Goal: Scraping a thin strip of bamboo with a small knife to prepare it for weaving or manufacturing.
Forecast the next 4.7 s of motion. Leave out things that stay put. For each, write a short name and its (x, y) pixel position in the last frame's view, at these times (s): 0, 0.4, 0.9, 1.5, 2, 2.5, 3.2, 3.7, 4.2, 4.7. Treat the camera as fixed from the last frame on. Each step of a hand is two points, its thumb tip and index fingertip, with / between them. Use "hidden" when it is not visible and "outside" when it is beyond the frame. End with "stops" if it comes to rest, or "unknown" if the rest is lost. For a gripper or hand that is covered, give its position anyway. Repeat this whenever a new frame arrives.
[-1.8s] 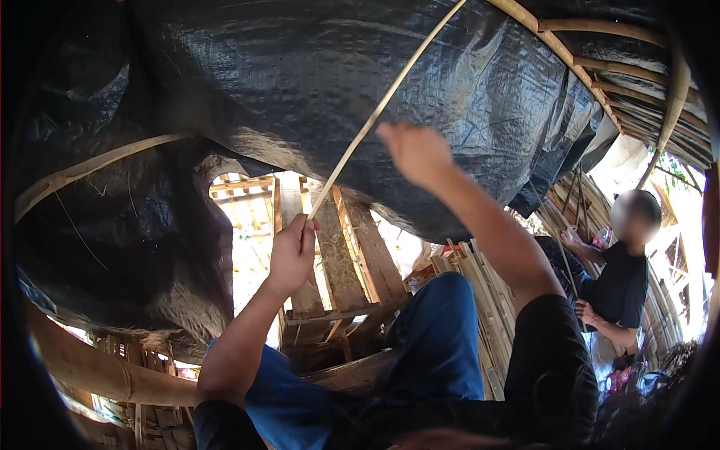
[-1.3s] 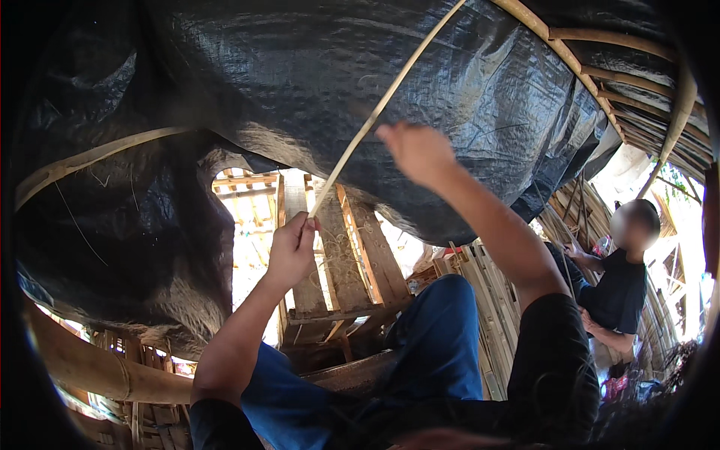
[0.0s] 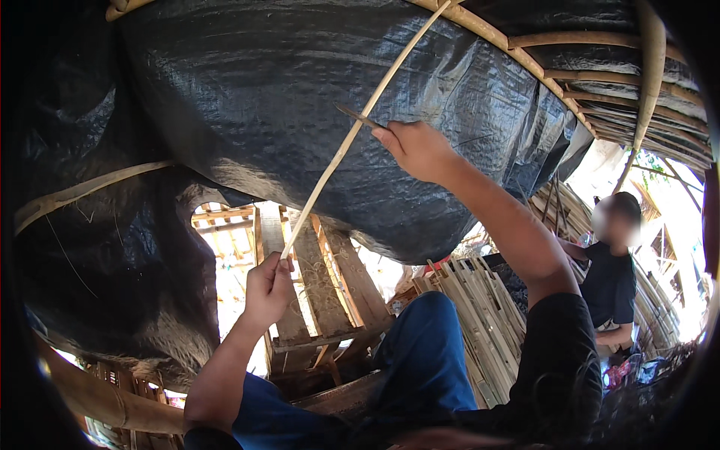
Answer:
thin bamboo strip: (336, 161) (325, 154) (305, 156) (318, 169) (318, 171) (316, 168) (319, 159) (304, 163) (290, 160) (283, 160)
small knife with pink handle: (377, 126) (323, 211) (324, 157) (324, 180) (321, 197) (375, 96) (324, 208) (311, 212) (311, 180) (311, 164)
left hand: (285, 261)/(293, 271) (278, 252)/(292, 262) (274, 246)/(276, 265) (284, 255)/(287, 272) (285, 252)/(291, 269) (285, 251)/(291, 271) (287, 256)/(295, 272) (270, 253)/(285, 267) (270, 253)/(276, 268) (267, 251)/(275, 266)
right hand: (383, 121)/(402, 134) (327, 221)/(349, 213) (323, 171)/(345, 172) (326, 181)/(348, 182) (324, 195)/(347, 196) (364, 115)/(381, 128) (323, 222)/(348, 206) (324, 226)/(341, 205) (321, 199)/(341, 179) (320, 180)/(345, 175)

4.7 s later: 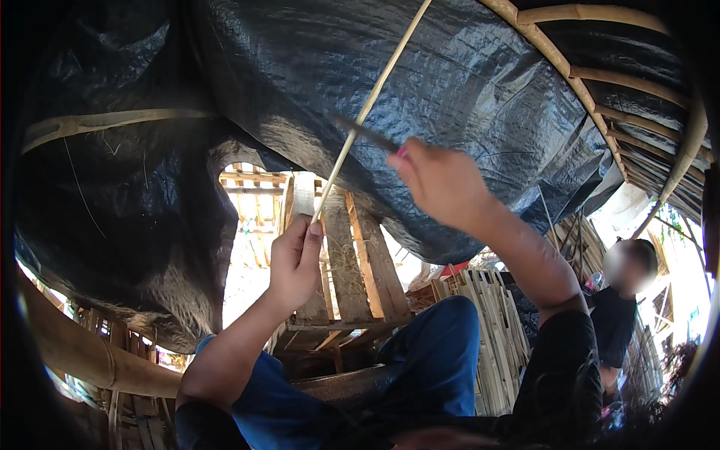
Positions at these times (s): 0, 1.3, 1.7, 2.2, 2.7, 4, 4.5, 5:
thin bamboo strip: (353, 133) (348, 136) (350, 126) (352, 117) (343, 115) (354, 120) (354, 126) (351, 126)
small knife with pink handle: (385, 144) (385, 123) (370, 145) (374, 142) (395, 103) (451, 30) (433, 52) (437, 30)
right hand: (393, 162)/(415, 163) (386, 145)/(409, 153) (377, 155)/(397, 159) (378, 154)/(398, 159) (397, 114)/(415, 123) (455, 33)/(461, 56) (438, 63)/(445, 76) (443, 34)/(450, 58)

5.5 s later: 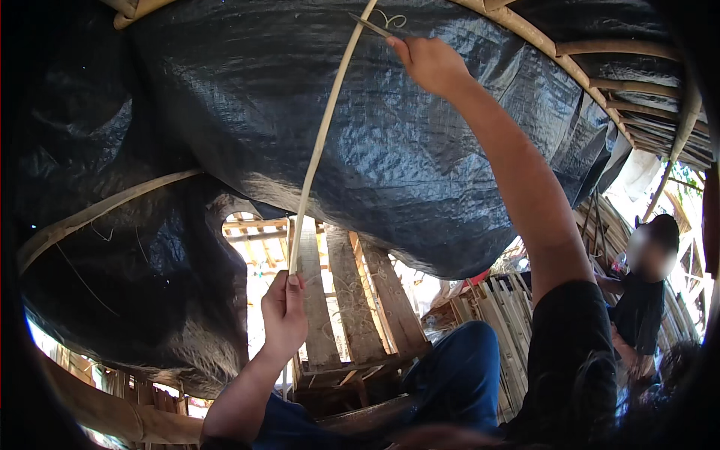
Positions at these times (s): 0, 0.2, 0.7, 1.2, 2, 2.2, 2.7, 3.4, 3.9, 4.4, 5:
thin bamboo strip: (312, 171) (333, 185) (318, 187) (317, 179) (308, 170) (309, 169) (314, 168) (326, 176) (321, 180) (308, 177) (319, 177)
small knife with pink handle: (382, 33) (443, 23) (410, 74) (386, 54) (382, 12) outside outside (420, 11) outside outside outside
left hand: (293, 277)/(304, 292) (307, 301)/(315, 312) (301, 296)/(309, 312) (298, 290)/(308, 305) (291, 283)/(301, 298) (290, 285)/(301, 299) (290, 295)/(301, 308) (296, 300)/(306, 314) (295, 299)/(303, 313) (284, 300)/(295, 312) (290, 299)/(300, 311)
right hand: (392, 41)/(411, 57) (443, 28)/(458, 47) (418, 80)/(433, 103) (393, 63)/(412, 79) (389, 16)/(410, 36) (391, 2)/(411, 21) outside/(415, 3) (427, 17)/(434, 37) outside (433, 1)/(436, 18) outside/(443, 1)

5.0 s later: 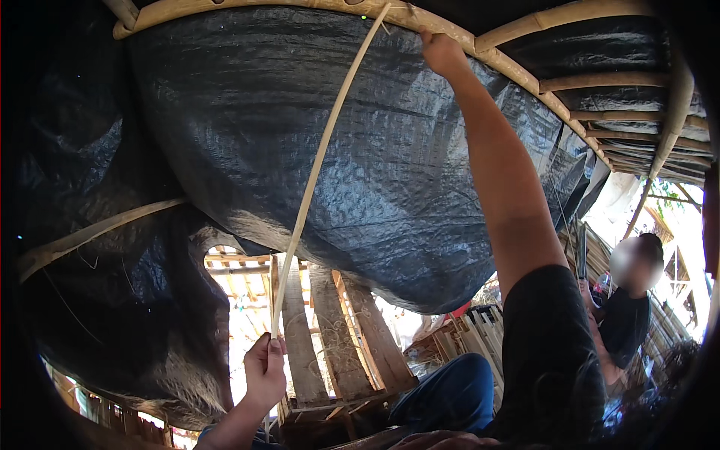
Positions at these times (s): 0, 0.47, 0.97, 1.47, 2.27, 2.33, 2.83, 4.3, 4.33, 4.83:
thin bamboo strip: (300, 220) (299, 222) (367, 228) (354, 295) (274, 278) (285, 279) (399, 337) (332, 324) (338, 321) (347, 298)
small knife with pink handle: (420, 27) (429, 45) (400, 241) (418, 250) (423, 257) (427, 250) (459, 294) (357, 301) (361, 300) (442, 305)
left hand: (275, 341)/(285, 351) (274, 339)/(284, 355) (324, 348)/(335, 347) (323, 396)/(337, 403) (261, 401)/(273, 400) (272, 406)/(282, 405) (409, 356)/(396, 350) (296, 348)/(280, 345) (300, 349)/(284, 346) (282, 353)/(274, 357)
right hand: (417, 29)/(425, 40) (429, 54)/(429, 73) (404, 250)/(400, 259) (421, 257)/(420, 266) (418, 265)/(420, 266) (421, 258)/(422, 260) (459, 304)/(452, 308) (369, 299)/(374, 294) (370, 300)/(375, 295) (406, 299)/(398, 304)

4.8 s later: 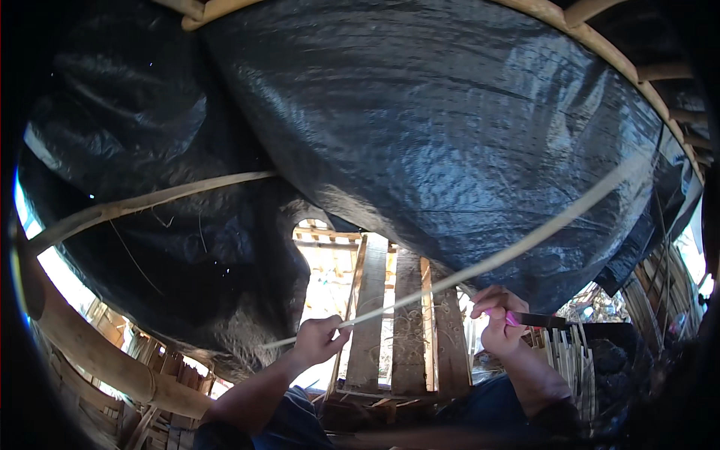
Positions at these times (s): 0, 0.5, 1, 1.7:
thin bamboo strip: (433, 289) (341, 176) (307, 169) (309, 179)
small knife with pink handle: (525, 319) (535, 317) (534, 316) (506, 308)
left hand: (351, 331)/(341, 334) (277, 330)/(279, 348) (237, 331)/(237, 353) (260, 377)/(268, 405)
right hand: (490, 304)/(481, 308) (506, 305)/(498, 310) (511, 302)/(505, 310) (493, 300)/(487, 308)

